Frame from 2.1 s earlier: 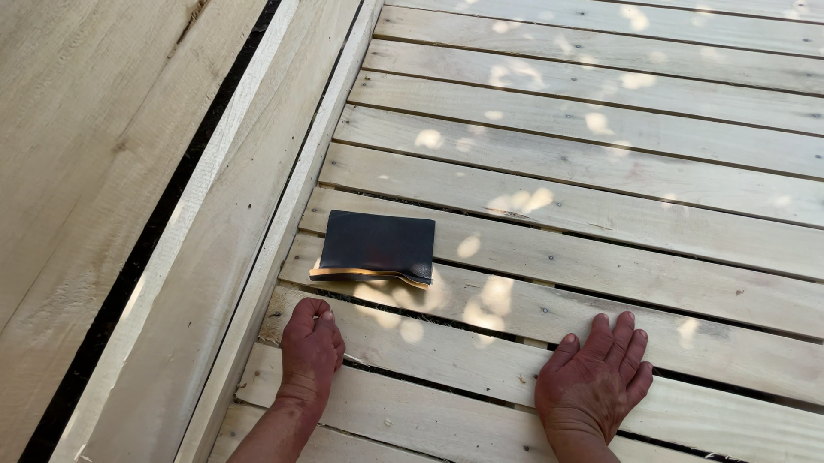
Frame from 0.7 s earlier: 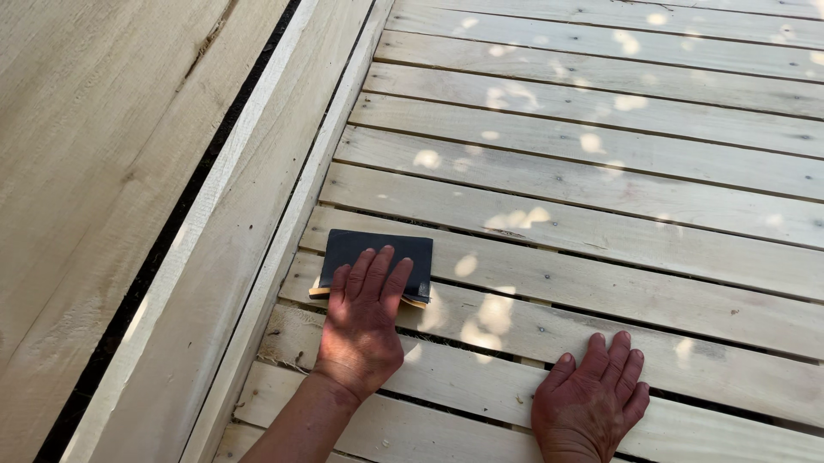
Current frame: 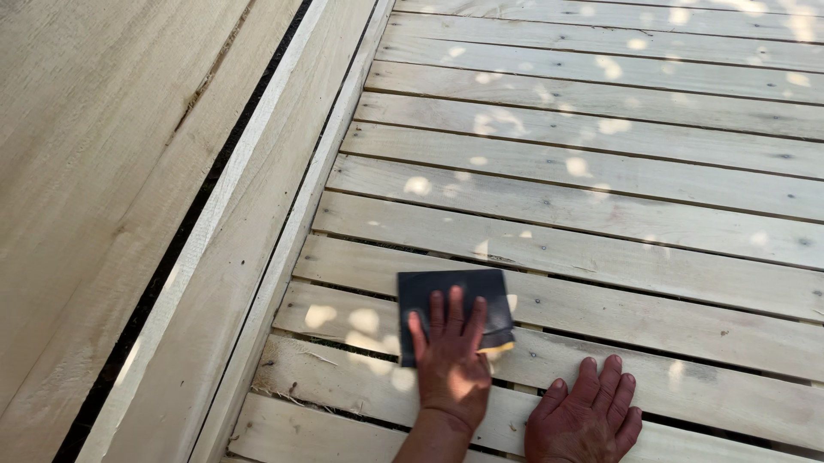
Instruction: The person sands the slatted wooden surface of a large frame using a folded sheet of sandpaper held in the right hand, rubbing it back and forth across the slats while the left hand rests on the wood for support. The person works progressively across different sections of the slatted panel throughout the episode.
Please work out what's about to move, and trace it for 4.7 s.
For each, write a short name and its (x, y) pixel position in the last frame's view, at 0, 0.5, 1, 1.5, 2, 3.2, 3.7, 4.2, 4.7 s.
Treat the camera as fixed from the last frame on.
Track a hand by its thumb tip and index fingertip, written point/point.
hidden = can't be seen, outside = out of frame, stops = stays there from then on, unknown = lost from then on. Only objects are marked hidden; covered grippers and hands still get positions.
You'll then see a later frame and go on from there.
folded dark gray sandpaper sheet: (453, 315) (377, 292) (339, 284) (345, 260) (390, 249) (358, 266) (415, 291) (456, 329) (477, 339)
left hand: (484, 354)/(481, 301) (422, 299)/(410, 261) (383, 278)/(368, 248) (387, 258)/(374, 228) (426, 257)/(421, 220) (396, 271)/(392, 238) (445, 311)/(450, 272) (474, 359)/(486, 318) (498, 382)/(516, 338)
right hand: (557, 379)/(592, 358) (558, 386)/(595, 365) (592, 346)/(637, 322) (573, 338)/(620, 317) (570, 345)/(616, 324) (573, 345)/(617, 323) (573, 344)/(617, 322) stops

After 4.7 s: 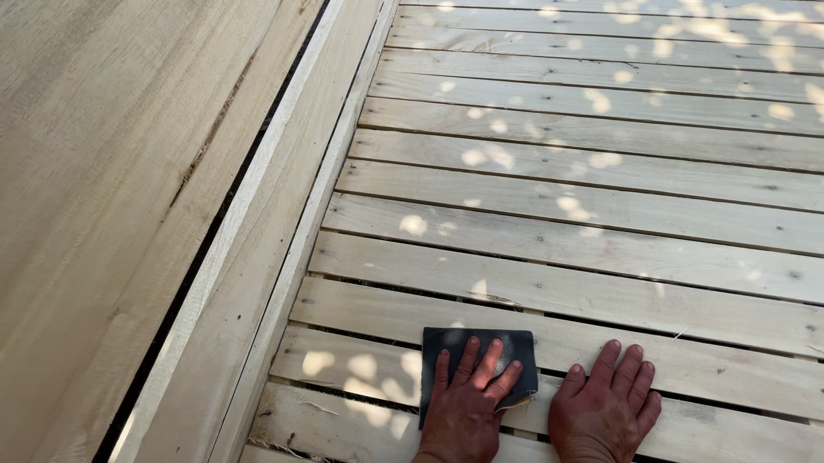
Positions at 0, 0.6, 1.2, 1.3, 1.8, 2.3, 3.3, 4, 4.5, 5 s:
folded dark gray sandpaper sheet: (476, 370) (469, 377) (381, 386) (322, 372) (347, 353) (400, 357) (537, 307) (514, 288) (570, 291) (427, 333)
left hand: (498, 415)/(515, 368) (495, 425)/(510, 376) (402, 424)/(417, 377) (360, 390)/(359, 351) (380, 370)/(383, 331) (430, 378)/(437, 339) (565, 337)/(576, 297) (552, 314)/(555, 271) (583, 310)/(591, 274) (465, 362)/(460, 316)
right hand: (576, 366)/(619, 344) (578, 364)/(621, 341) (578, 362)/(619, 340) (577, 361)/(619, 340) (580, 360)/(621, 338) (580, 360)/(619, 338) (574, 371)/(615, 347) (572, 380)/(612, 357) (571, 386)/(611, 364) (566, 387)/(605, 364)

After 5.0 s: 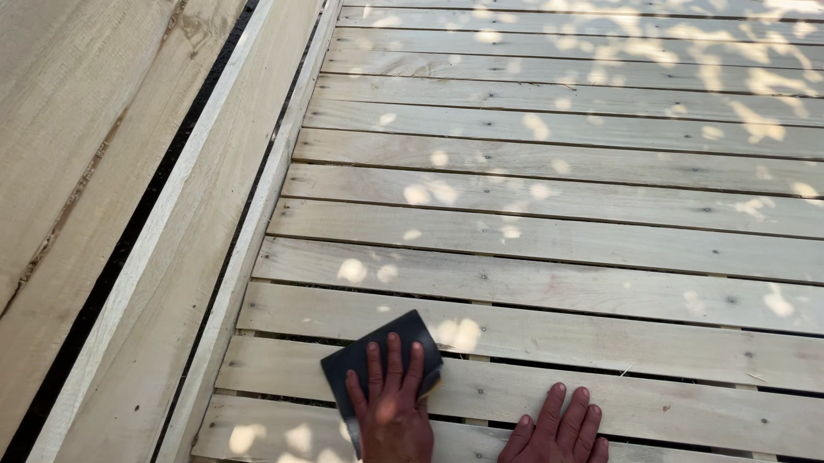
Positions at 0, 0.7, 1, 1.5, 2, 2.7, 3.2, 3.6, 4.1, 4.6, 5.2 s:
folded dark gray sandpaper sheet: (382, 369) (333, 381) (408, 379) (402, 385) (425, 380) (358, 381) (330, 375) (359, 374) (344, 375) (361, 377) (241, 368)
left hand: (423, 396)/(416, 347) (372, 397)/(376, 386) (415, 420)/(438, 422) (425, 415)/(435, 420) (445, 410)/(462, 396) (389, 412)/(400, 413) (358, 409)/(365, 407) (383, 406)/(401, 410) (367, 408)/(380, 411) (382, 407)/(401, 413) (279, 391)/(288, 387)

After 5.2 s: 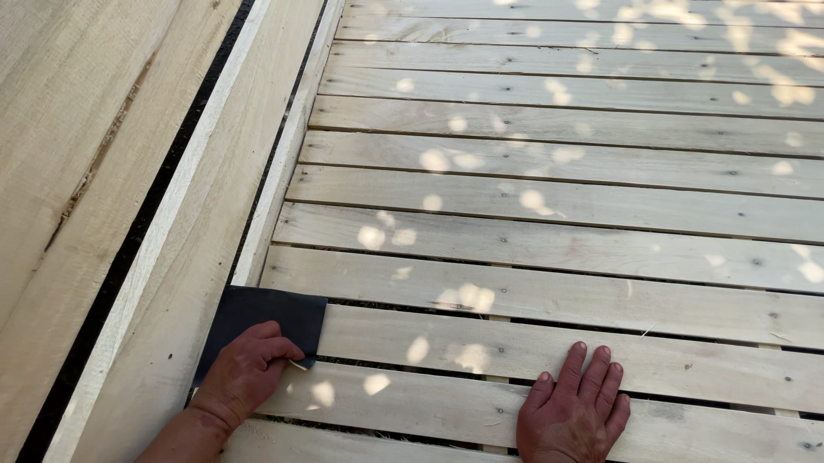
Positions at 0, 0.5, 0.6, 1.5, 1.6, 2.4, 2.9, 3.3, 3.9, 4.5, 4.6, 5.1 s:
folded dark gray sandpaper sheet: (261, 334) (277, 330) (291, 328) (500, 281) (396, 250) (331, 261) (326, 283) (457, 303) (303, 318) (299, 296) (298, 259) (302, 275)
left hand: (299, 357)/(307, 354) (307, 360)/(306, 302) (350, 340)/(331, 292) (530, 309)/(540, 271) (432, 266)/(430, 232) (542, 331)/(540, 285) (367, 291)/(360, 257) (480, 323)/(476, 276) (352, 316)/(317, 282) (344, 287)/(301, 262) (339, 251)/(303, 228) (345, 280)/(313, 242)
right hand: (546, 373)/(586, 344) (545, 373)/(583, 346) (545, 373)/(583, 346) (542, 381)/(582, 353) (540, 382)/(580, 354) (536, 383)/(578, 356) (541, 376)/(578, 348) (547, 373)/(584, 346) (551, 379)/(587, 353) (558, 362)/(595, 337) stops

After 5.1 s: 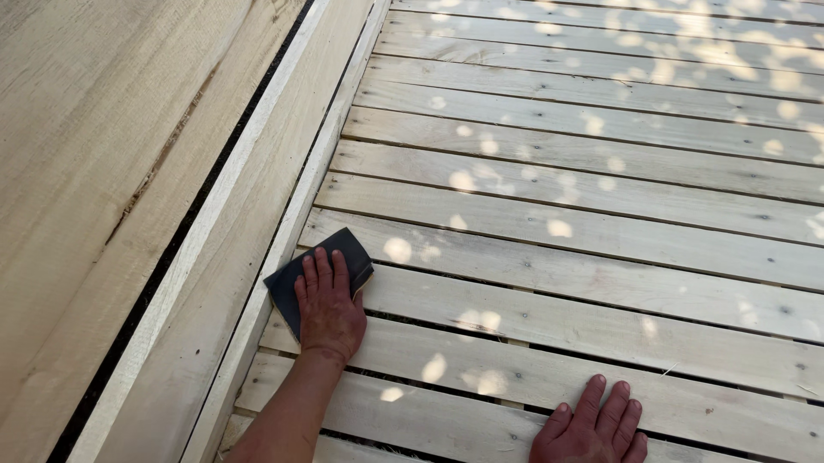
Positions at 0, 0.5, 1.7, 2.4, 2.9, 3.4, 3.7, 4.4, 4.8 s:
folded dark gray sandpaper sheet: (319, 280) (288, 341) (324, 362) (436, 418) (384, 414) (341, 417) (317, 420) (306, 377) (345, 366)
left hand: (361, 289)/(333, 249) (336, 345)/(308, 305) (373, 374)/(342, 327) (479, 450)/(456, 382) (430, 434)/(413, 379) (384, 431)/(370, 384) (352, 449)/(358, 400) (355, 378)/(336, 342) (379, 382)/(378, 345)
right hand: (569, 393)/(608, 370) (561, 397)/(604, 371) (564, 391)/(608, 368) (561, 388)/(603, 364) (557, 380)/(596, 356) (557, 380)/(595, 354) (561, 379)/(599, 352) (563, 377)/(600, 352) (619, 393)/(634, 356)

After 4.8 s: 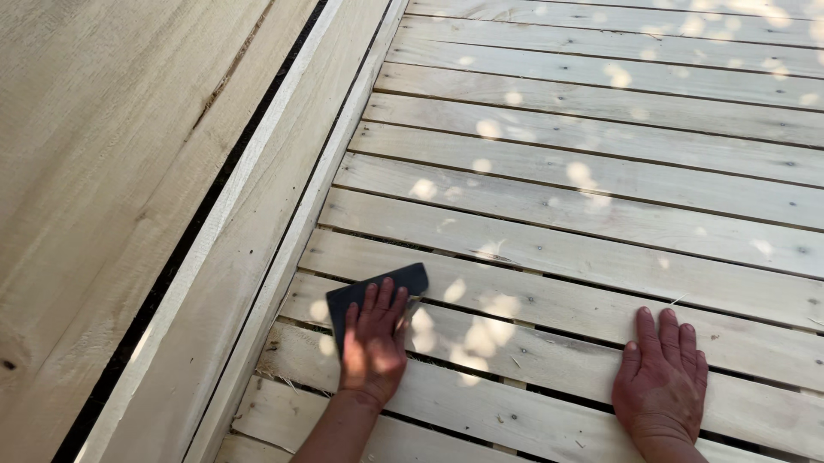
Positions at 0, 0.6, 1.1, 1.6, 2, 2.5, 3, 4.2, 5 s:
folded dark gray sandpaper sheet: (373, 309) (468, 323) (566, 359) (598, 361) (554, 354) (486, 325) (485, 296) (602, 293) (630, 343)
left hand: (404, 325)/(403, 292) (485, 347)/(493, 304) (601, 395)/(614, 344) (624, 396)/(634, 342) (591, 373)/(577, 313) (538, 327)/(510, 286) (537, 302)/(517, 258) (651, 318)/(627, 258) (674, 387)/(676, 329)
right hand: (636, 343)/(653, 310) (705, 371)/(725, 340) (701, 380)/(728, 351) (695, 383)/(725, 353) (692, 387)/(726, 358) (693, 386)/(726, 357) (690, 395)/(723, 365) (726, 366)/(778, 344) (735, 365)/(783, 342)

